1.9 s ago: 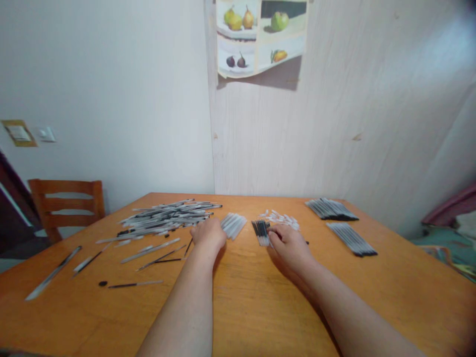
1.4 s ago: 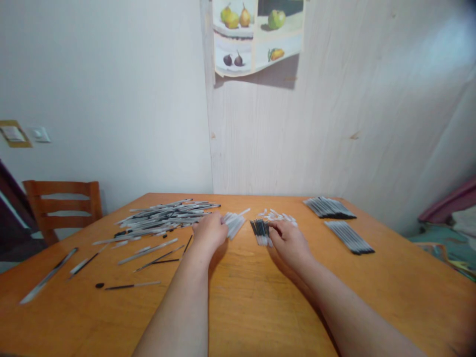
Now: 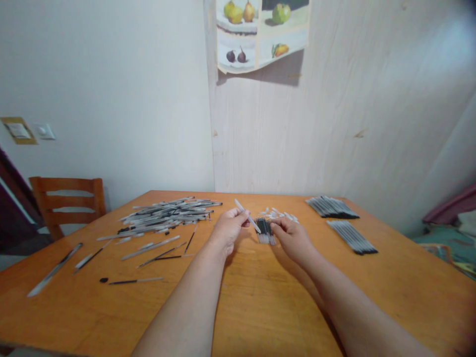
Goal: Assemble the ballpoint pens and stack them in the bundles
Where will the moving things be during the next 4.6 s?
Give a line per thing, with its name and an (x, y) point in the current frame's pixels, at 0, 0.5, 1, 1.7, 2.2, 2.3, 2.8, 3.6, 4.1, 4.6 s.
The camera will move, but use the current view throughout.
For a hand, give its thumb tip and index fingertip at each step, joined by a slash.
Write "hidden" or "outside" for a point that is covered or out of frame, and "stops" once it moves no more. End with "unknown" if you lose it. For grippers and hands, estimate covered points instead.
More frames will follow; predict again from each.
translucent pen barrel: (248, 216) (246, 215) (247, 217) (255, 225) (259, 225) (259, 225) (255, 220) (260, 234) stops
black ink refill: hidden (272, 230) (273, 230) (278, 235) (274, 236) (273, 236) (267, 231) (290, 204) (291, 211) (287, 218)
left hand: (252, 212)/(251, 218) (250, 211)/(249, 218) (252, 214)/(250, 220) (260, 220)/(258, 227) (263, 223)/(263, 227) (262, 221)/(263, 225) (254, 214)/(256, 216) (269, 228)/(266, 234) (268, 233)/(267, 239) (268, 239)/(268, 243)
right hand: (273, 227)/(267, 231) (279, 237)/(281, 242) (281, 240)/(281, 242) (288, 248)/(287, 246) (281, 241)/(284, 248) (277, 241)/(281, 249) (271, 237)/(271, 243) (311, 203)/(314, 205) (311, 203)/(315, 206) (307, 206)/(310, 209)

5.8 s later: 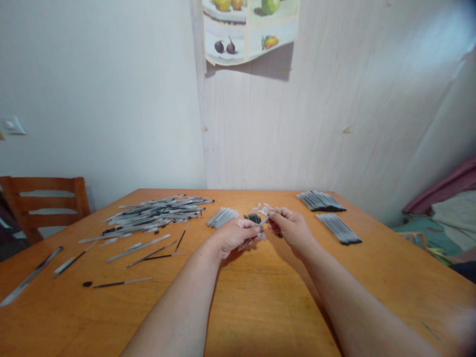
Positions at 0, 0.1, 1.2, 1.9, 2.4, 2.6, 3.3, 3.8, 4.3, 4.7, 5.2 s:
translucent pen barrel: (250, 234) (250, 234) (250, 227) (247, 227) (248, 227) (250, 229) (254, 228) (250, 228) (248, 225) (247, 222) (238, 217)
translucent pen tip cone: hidden hidden hidden (276, 213) (273, 212) (274, 210) (276, 212) (275, 230) (274, 236) (274, 238) (265, 237)
left hand: (264, 231)/(264, 235) (264, 230)/(264, 235) (259, 224)/(258, 229) (258, 221)/(257, 227) (258, 221)/(258, 227) (262, 224)/(261, 229) (268, 231)/(267, 237) (260, 225)/(259, 230) (257, 222)/(257, 227) (255, 219)/(254, 225) (245, 212)/(243, 211)
right hand: (269, 212)/(269, 220) (270, 211)/(269, 221) (296, 219)/(292, 221) (280, 220)/(277, 217) (279, 214)/(278, 215) (279, 210)/(279, 213) (278, 213)/(281, 213) (277, 230)/(280, 231) (277, 239)/(285, 240) (279, 241)/(283, 241) (267, 241)/(271, 244)

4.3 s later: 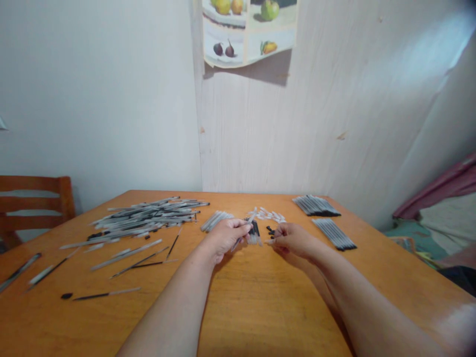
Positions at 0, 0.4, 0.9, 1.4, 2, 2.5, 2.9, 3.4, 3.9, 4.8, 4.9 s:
translucent pen barrel: (244, 230) (243, 227) (234, 222) (234, 222) (238, 223) (240, 222) (240, 220) (239, 220) (240, 224) (244, 228) (244, 229)
translucent pen tip cone: (270, 242) (270, 244) (262, 243) (243, 250) (246, 246) (247, 242) (249, 241) (248, 240) (248, 246) (245, 252) (246, 253)
left hand: (253, 227)/(253, 232) (251, 224)/(250, 230) (241, 217)/(239, 216) (238, 214)/(235, 214) (242, 215)/(238, 217) (246, 213)/(241, 217) (247, 212)/(241, 215) (245, 212)/(241, 215) (243, 215)/(241, 218) (250, 220)/(247, 221) (251, 220)/(248, 221)
right hand: (273, 244)/(281, 246) (275, 247)/(280, 247) (263, 247)/(267, 250) (244, 253)/(246, 252) (243, 245)/(247, 244) (243, 241)/(249, 244) (246, 240)/(250, 243) (245, 240)/(250, 243) (268, 226)/(271, 234) (285, 246)/(282, 247) (285, 248)/(283, 249)

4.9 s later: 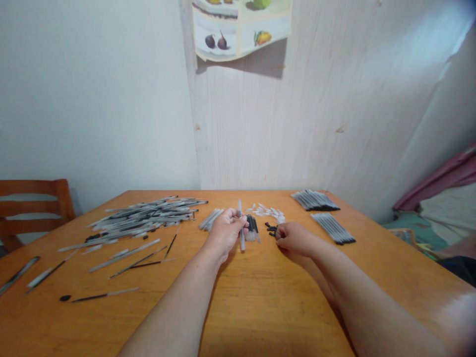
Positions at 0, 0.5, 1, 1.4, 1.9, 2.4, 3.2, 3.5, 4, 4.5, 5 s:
translucent pen barrel: (242, 226) (247, 232) (251, 235) (255, 234) stops
translucent pen tip cone: (243, 250) (245, 255) (246, 259) (245, 259) hidden hidden hidden hidden hidden hidden hidden
small black pen end cap: (277, 237) (275, 217) (274, 214) (274, 214) (273, 213) (272, 214) (271, 216) (270, 216) stops
left hand: (249, 218)/(245, 218) (257, 222)/(253, 223) (262, 229)/(259, 228) (265, 235)/(262, 232) (267, 239)/(264, 238) stops
right hand: (284, 244)/(281, 245) (276, 222)/(275, 221) (277, 217)/(275, 213) (277, 217)/(274, 212) (274, 217)/(273, 212) (274, 218)/(271, 214) (273, 220)/(270, 217) (272, 221)/(270, 218) (273, 219)/(271, 218) (273, 220)/(271, 219) (273, 220)/(274, 223)

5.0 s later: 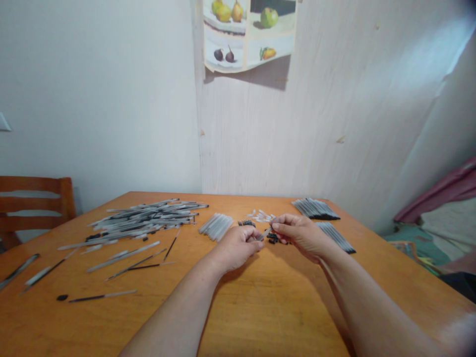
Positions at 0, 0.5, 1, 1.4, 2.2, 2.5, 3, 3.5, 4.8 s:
right hand: (273, 226)/(274, 230) (271, 223)/(278, 234) (274, 216)/(280, 236) (272, 220)/(274, 232) stops

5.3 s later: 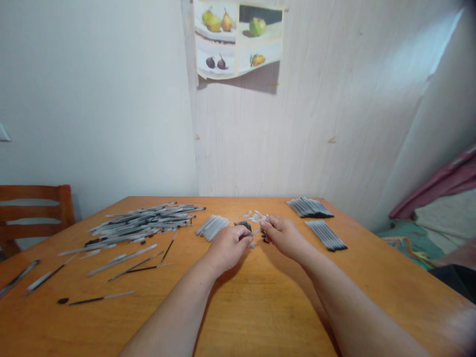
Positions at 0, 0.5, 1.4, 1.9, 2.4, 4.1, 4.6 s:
translucent pen barrel: (248, 235) (248, 233) (249, 223) (246, 219) (245, 225) hidden (336, 234)
left hand: (252, 239)/(252, 245) (249, 237)/(251, 240) (245, 223)/(239, 214) (229, 217)/(228, 220) (229, 215)/(226, 220) (242, 224)/(240, 229) (241, 223)/(239, 228)
right hand: (261, 222)/(267, 235) (260, 222)/(264, 235) (265, 219)/(269, 228) (267, 218)/(268, 227) (264, 231)/(263, 237) unknown

